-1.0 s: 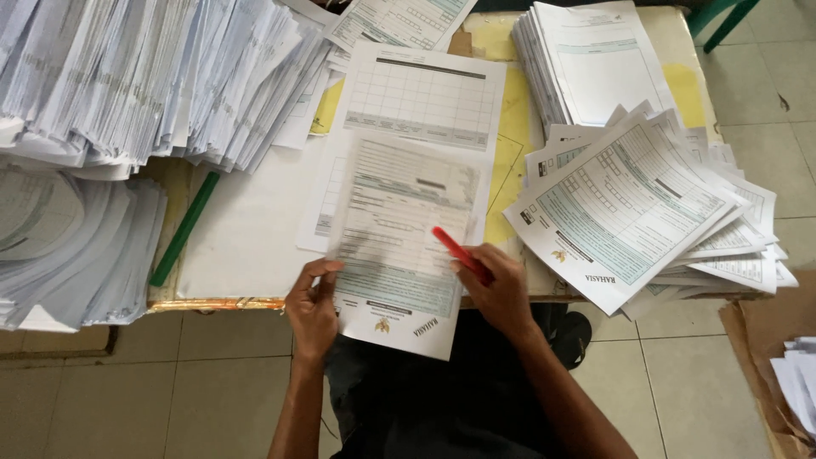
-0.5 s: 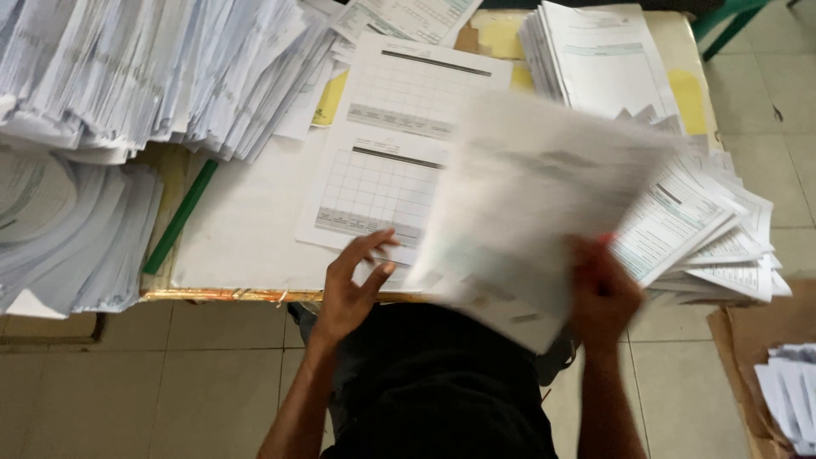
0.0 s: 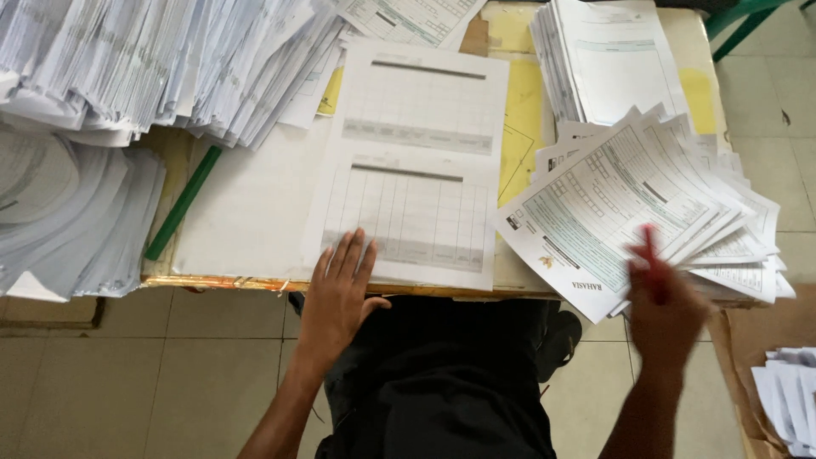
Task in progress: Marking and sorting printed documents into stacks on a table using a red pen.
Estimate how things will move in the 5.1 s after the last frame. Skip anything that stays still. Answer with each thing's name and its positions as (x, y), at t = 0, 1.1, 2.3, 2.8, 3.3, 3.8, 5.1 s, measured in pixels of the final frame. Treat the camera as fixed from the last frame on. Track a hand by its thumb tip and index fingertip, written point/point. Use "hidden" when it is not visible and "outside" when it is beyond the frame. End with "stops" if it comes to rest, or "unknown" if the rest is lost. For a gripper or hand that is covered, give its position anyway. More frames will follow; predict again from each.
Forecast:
red pen: (651, 259) (500, 303) (406, 278) (405, 273) (404, 271) (406, 266) (411, 262)
printed form with teal bands and gray tables: (411, 172) (404, 196) (394, 216) (394, 217) (395, 216) (392, 217) (386, 220)
left hand: (391, 302)/(374, 241) (306, 288)/(316, 287) (308, 201)/(296, 191) (313, 192)/(309, 187) (324, 183)/(322, 179) (318, 185)/(317, 185) (319, 189)/(315, 187)
right hand: (633, 261)/(640, 244) (496, 300)/(497, 306) (413, 276)/(406, 257) (413, 273)/(405, 254) (413, 274)/(404, 249) (412, 269)/(403, 244) (415, 265)/(405, 241)

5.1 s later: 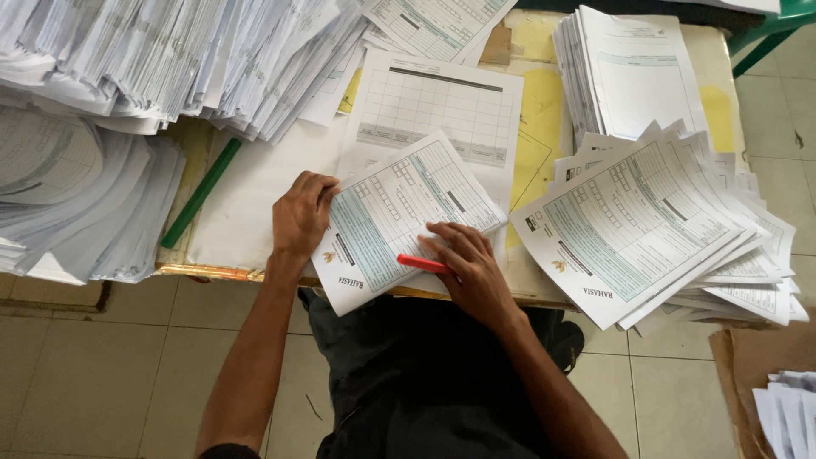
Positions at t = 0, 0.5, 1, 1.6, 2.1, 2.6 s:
red pen: (426, 264) (375, 269) (452, 206) (469, 175) (406, 276) (457, 266)
printed form with teal bands and gray tables: (402, 221) (399, 204) (396, 204) (395, 179) (411, 176) (384, 242)
left hand: (338, 186)/(334, 184) (323, 185)/(318, 184) (323, 185)/(319, 187) (315, 177)/(312, 164) (352, 182)/(350, 170) (309, 273)/(317, 258)
right hand: (430, 267)/(421, 242) (402, 288)/(381, 256) (465, 230)/(456, 213) (477, 203)/(475, 176) (436, 291)/(419, 290) (447, 286)/(445, 268)

